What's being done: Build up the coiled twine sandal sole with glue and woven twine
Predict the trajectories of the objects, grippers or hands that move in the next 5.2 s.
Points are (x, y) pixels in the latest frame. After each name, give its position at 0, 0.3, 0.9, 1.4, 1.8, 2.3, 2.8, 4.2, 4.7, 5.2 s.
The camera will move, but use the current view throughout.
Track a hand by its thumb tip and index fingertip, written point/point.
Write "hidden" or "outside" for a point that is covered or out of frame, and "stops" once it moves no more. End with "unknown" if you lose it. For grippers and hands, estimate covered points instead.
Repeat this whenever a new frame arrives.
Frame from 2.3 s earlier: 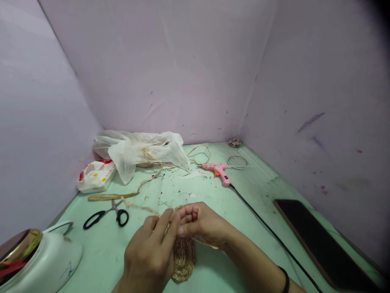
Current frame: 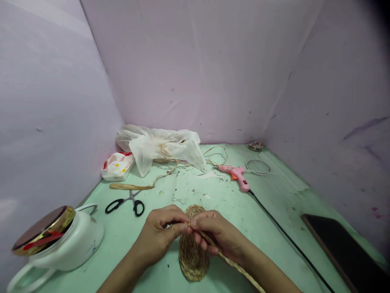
braided twine strand: (222, 256) (226, 260) (189, 222) (221, 242) (237, 237) (237, 234) (231, 241) hidden hidden (213, 196)
thin white tape roll: (258, 167) (258, 167) (258, 167) (258, 167) (258, 167) (258, 167) (258, 167) (258, 167) (238, 156) (209, 138)
left hand: (189, 224)/(193, 230) (187, 222)/(188, 229) (187, 227)/(186, 232) (188, 203)/(189, 200) (211, 184)/(205, 195) (196, 173)/(214, 179) (208, 185)/(215, 185) (259, 154)/(254, 150) (272, 158)/(266, 155) (220, 137)/(217, 145)
right hand: (189, 224)/(189, 234) (187, 221)/(191, 232) (181, 224)/(191, 234) (200, 203)/(204, 210) (222, 190)/(223, 198) (226, 183)/(219, 191) (214, 191)/(211, 198) (204, 187)/(204, 196) unknown

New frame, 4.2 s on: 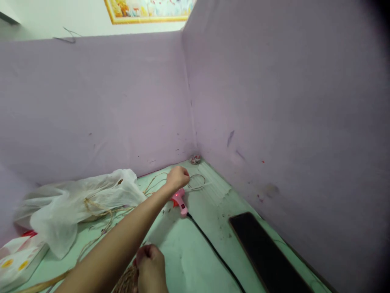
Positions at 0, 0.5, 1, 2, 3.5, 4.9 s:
braided twine strand: hidden hidden (138, 253) outside outside outside
thin white tape roll: (196, 181) (169, 184) (120, 188) (111, 290) outside outside
left hand: (190, 174)/(187, 171) (205, 171)/(202, 169) (128, 185)/(128, 193) (89, 292)/outside outside outside

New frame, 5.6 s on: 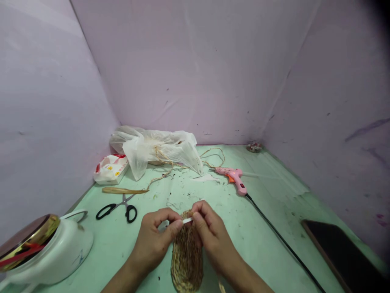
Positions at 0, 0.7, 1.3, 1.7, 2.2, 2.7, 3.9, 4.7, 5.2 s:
braided twine strand: (220, 283) (185, 224) (181, 230) (180, 229) (217, 279) (182, 228) (185, 222) (182, 225) (220, 277)
thin white tape roll: (179, 223) (176, 230) (174, 229) (175, 228) (178, 225) (173, 209) (175, 211) (170, 211) (174, 221)
left hand: (182, 221)/(181, 229) (179, 233)/(183, 239) (176, 237)/(179, 242) (179, 236)/(181, 241) (176, 223)/(185, 236) (181, 220)/(185, 234) (183, 225)/(189, 236) (181, 225)/(183, 241) (181, 223)/(187, 237)
right hand: (192, 211)/(193, 220) (189, 222)/(187, 229) (186, 229)/(183, 235) (186, 226)/(184, 232) (194, 208)/(195, 218) (190, 227)/(183, 230) (192, 220)/(188, 226) (193, 226)/(183, 223) (193, 215)/(192, 223)

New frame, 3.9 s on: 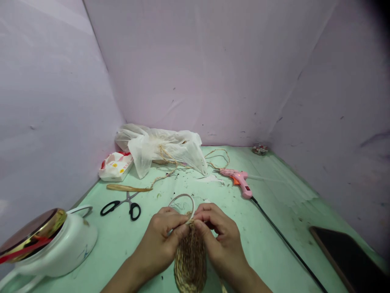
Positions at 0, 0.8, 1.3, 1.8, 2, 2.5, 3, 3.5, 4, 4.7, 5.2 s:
braided twine strand: (191, 222) (187, 225) (227, 281) (223, 274) (219, 271) (209, 269) (216, 269) (223, 271) (218, 284) (214, 287) (208, 277)
thin white tape roll: (182, 211) (176, 211) (180, 221) (181, 211) (182, 213) (180, 213) (136, 197) stops
short white tape strip: hidden hidden hidden hidden hidden (190, 235) (186, 222) (187, 224) (189, 220) (188, 222) (187, 216)
left hand: (188, 225)/(194, 237) (186, 226)/(188, 241) (187, 223)/(192, 238) (185, 221)/(191, 230) (183, 221)/(189, 231) (172, 204)/(177, 211) (176, 210)/(180, 209) (183, 225)/(182, 234) (187, 221)/(183, 233) (188, 220)/(183, 228) (185, 216)/(185, 230)
right hand: (198, 221)/(194, 227) (198, 227)/(189, 224) (199, 216)/(198, 224) (199, 213)/(197, 217) (199, 215)/(198, 218) (204, 224)/(203, 231) (194, 216)/(195, 223) (195, 212)/(195, 215) (188, 221)/(189, 227) (191, 224)/(188, 230) (202, 225)/(190, 222)

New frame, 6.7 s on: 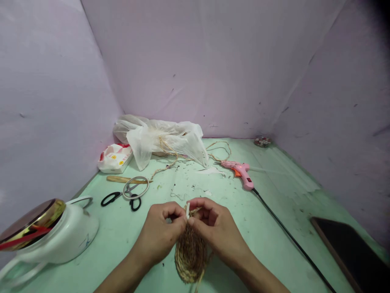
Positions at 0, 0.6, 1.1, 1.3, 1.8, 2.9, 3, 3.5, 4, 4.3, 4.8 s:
braided twine strand: (205, 265) (191, 281) (192, 271) (194, 279) (199, 279) (214, 269) (204, 272) (217, 263) (208, 263) (217, 261) (209, 274)
short white tape strip: (188, 211) (183, 217) (183, 213) (183, 217) (189, 216) (186, 222) (186, 220) (189, 213) (186, 222) (194, 209) (185, 220)
left hand: (186, 218)/(185, 226) (181, 215)/(180, 221) (181, 208)/(179, 215) (185, 210)/(182, 217) (187, 212)/(184, 223) (178, 220)/(179, 228) (181, 220)/(180, 229) (179, 214)/(184, 225) (186, 222)/(183, 227) (182, 218)/(194, 212) (184, 217)/(181, 225)
right hand: (189, 219)/(187, 209) (194, 230)/(181, 230) (190, 229)/(184, 212) (193, 223)/(181, 214) (194, 220)/(184, 216) (186, 229)/(195, 239) (190, 224)/(195, 237) (187, 221)/(184, 222) (187, 225)/(186, 224) (196, 206)/(199, 215) (191, 225)/(186, 226)

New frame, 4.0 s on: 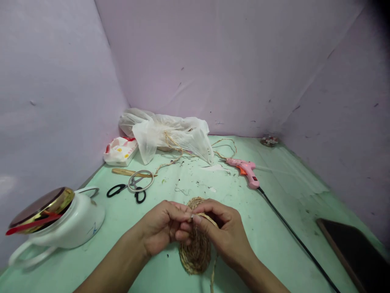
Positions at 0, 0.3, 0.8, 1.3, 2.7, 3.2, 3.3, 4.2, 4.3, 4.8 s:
braided twine strand: (215, 256) (225, 255) (217, 267) (217, 251) (172, 242) (180, 237) (172, 240) (191, 209) stops
short white tape strip: (193, 216) (201, 204) (192, 214) (194, 207) (193, 206) (199, 208) (197, 211) (194, 206) stops
left hand: (193, 216)/(190, 221) (189, 212)/(201, 207) (191, 211)/(188, 219) (191, 206)/(192, 217) (194, 209)/(187, 216) (194, 209)/(196, 227) (195, 218)/(193, 233) (196, 209)/(188, 212) (196, 209)/(189, 211) (194, 211)/(193, 214)
right hand: (194, 219)/(193, 218) (203, 201)/(205, 210) (198, 219)/(193, 219) (194, 207)/(194, 215) (195, 207)/(195, 212) (197, 208)/(198, 211) (198, 210)/(196, 214) (195, 207)/(193, 213) stops

